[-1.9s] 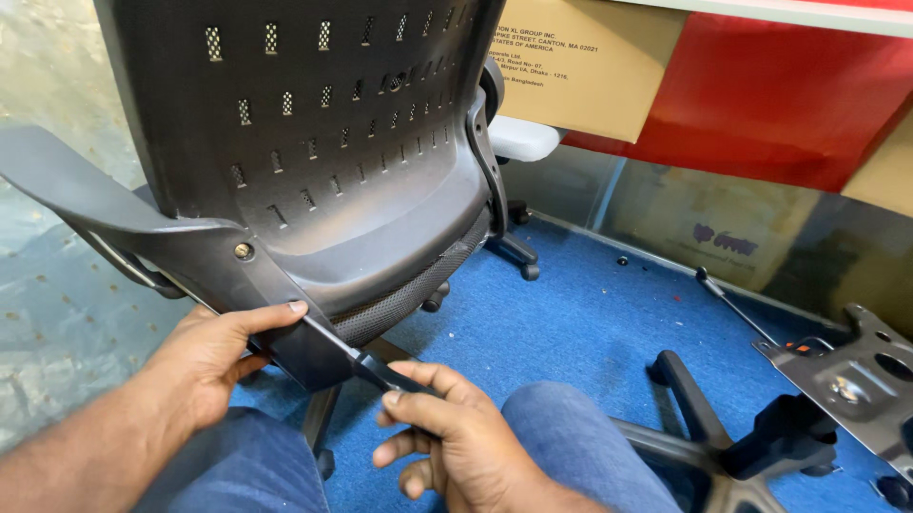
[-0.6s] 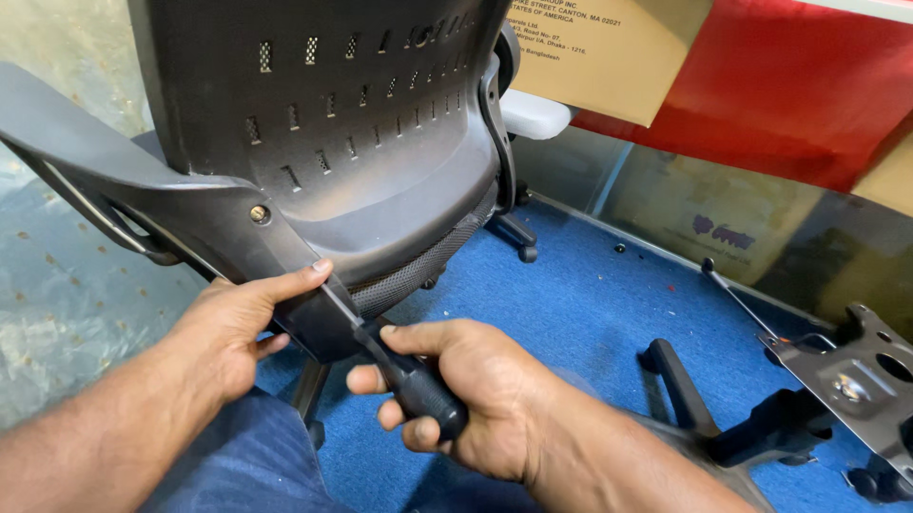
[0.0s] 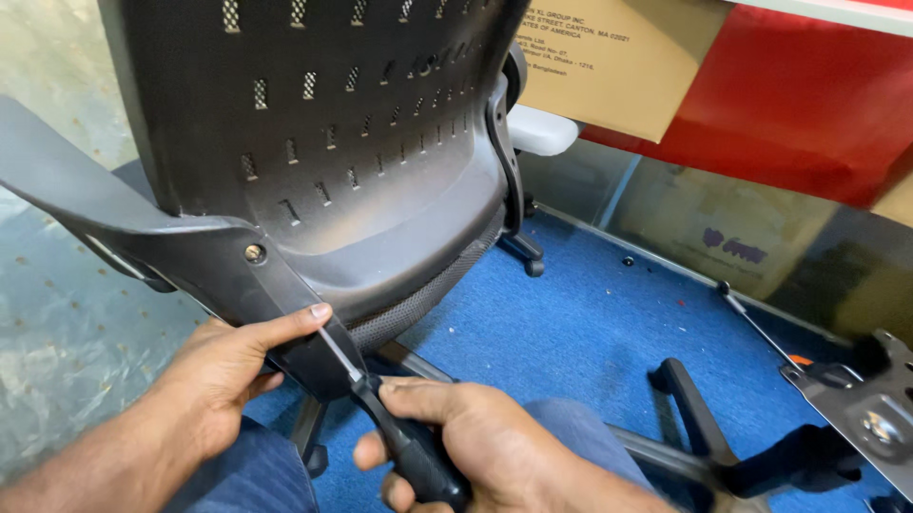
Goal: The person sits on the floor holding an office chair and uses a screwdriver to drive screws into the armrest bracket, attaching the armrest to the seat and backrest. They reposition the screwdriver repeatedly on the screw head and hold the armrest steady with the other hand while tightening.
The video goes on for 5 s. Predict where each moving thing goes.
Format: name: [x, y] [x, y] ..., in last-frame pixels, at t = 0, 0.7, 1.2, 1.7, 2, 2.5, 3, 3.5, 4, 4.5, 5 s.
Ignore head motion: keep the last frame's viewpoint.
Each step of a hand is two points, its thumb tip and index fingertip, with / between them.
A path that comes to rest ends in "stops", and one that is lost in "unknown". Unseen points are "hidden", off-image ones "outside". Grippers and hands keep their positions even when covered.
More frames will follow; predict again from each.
right hand: [397, 388]/[363, 403] [391, 379]/[382, 405] [390, 381]/[373, 421] [376, 372]/[368, 412] [384, 379]/[356, 426] [386, 397]/[359, 448] [388, 395]/[367, 438] [382, 389]/[366, 436] [381, 365]/[362, 421] [394, 362]/[370, 413] [404, 371]/[356, 428]

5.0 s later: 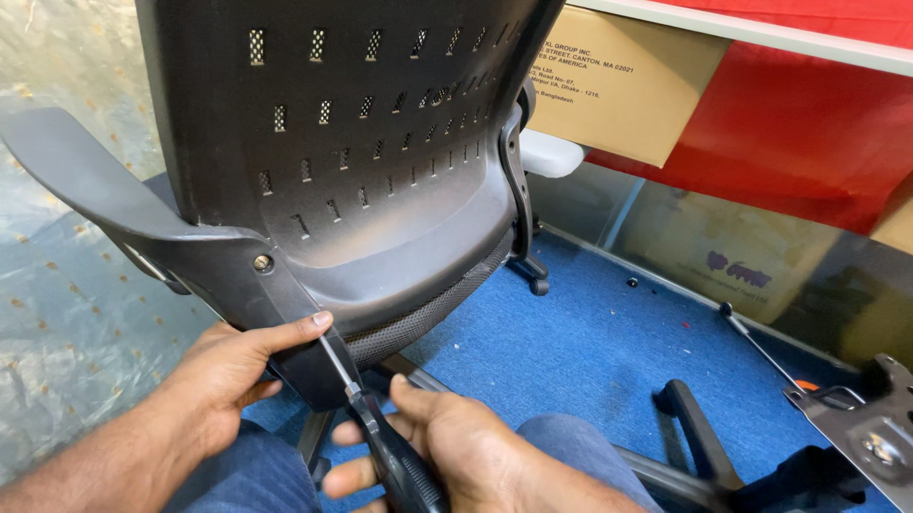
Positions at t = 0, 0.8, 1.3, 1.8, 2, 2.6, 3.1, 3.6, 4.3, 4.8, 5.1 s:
black-handled screwdriver: [371, 419] [369, 428] [368, 419] [375, 408] [368, 409] [370, 407] [373, 406] [376, 407] [379, 400] [374, 410] [377, 416]
left hand: [321, 322]/[313, 332] [317, 318]/[311, 328] [325, 316]/[306, 306] [323, 314]/[303, 308] [325, 308]/[310, 305] stops
right hand: [404, 387]/[355, 442] [371, 398]/[365, 446] [374, 393]/[361, 446] [382, 382]/[364, 422] [398, 392]/[359, 436] [383, 392]/[360, 433] [395, 392]/[375, 424] [379, 383]/[361, 411] [395, 374]/[379, 410] [398, 374]/[356, 438] [383, 401]/[377, 432]

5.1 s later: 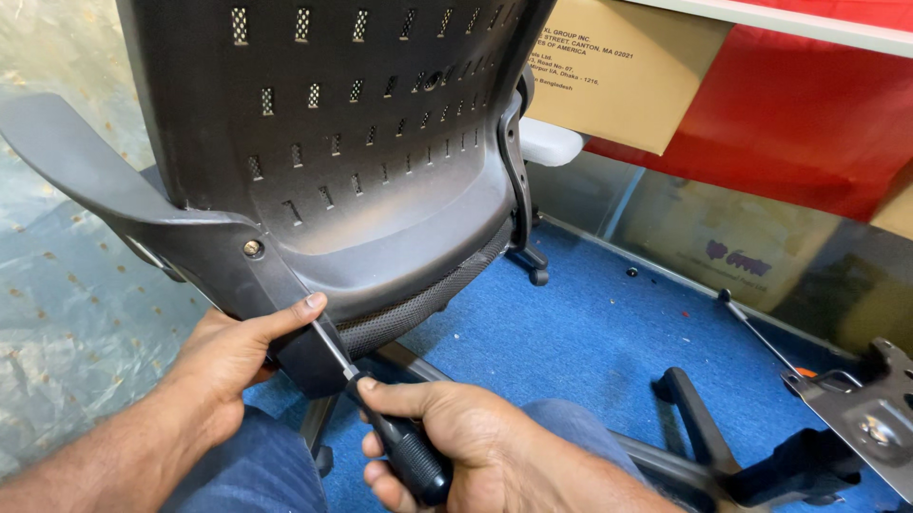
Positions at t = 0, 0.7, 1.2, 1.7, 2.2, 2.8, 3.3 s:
black-handled screwdriver: [372, 402] [392, 354] [377, 371] [377, 380] [385, 360] stops
right hand: [379, 387]/[372, 418] [454, 316]/[382, 363] [388, 359]/[375, 361] [386, 367]/[377, 358] [415, 339]/[407, 379] [427, 348]/[408, 387] [413, 349]/[401, 382]

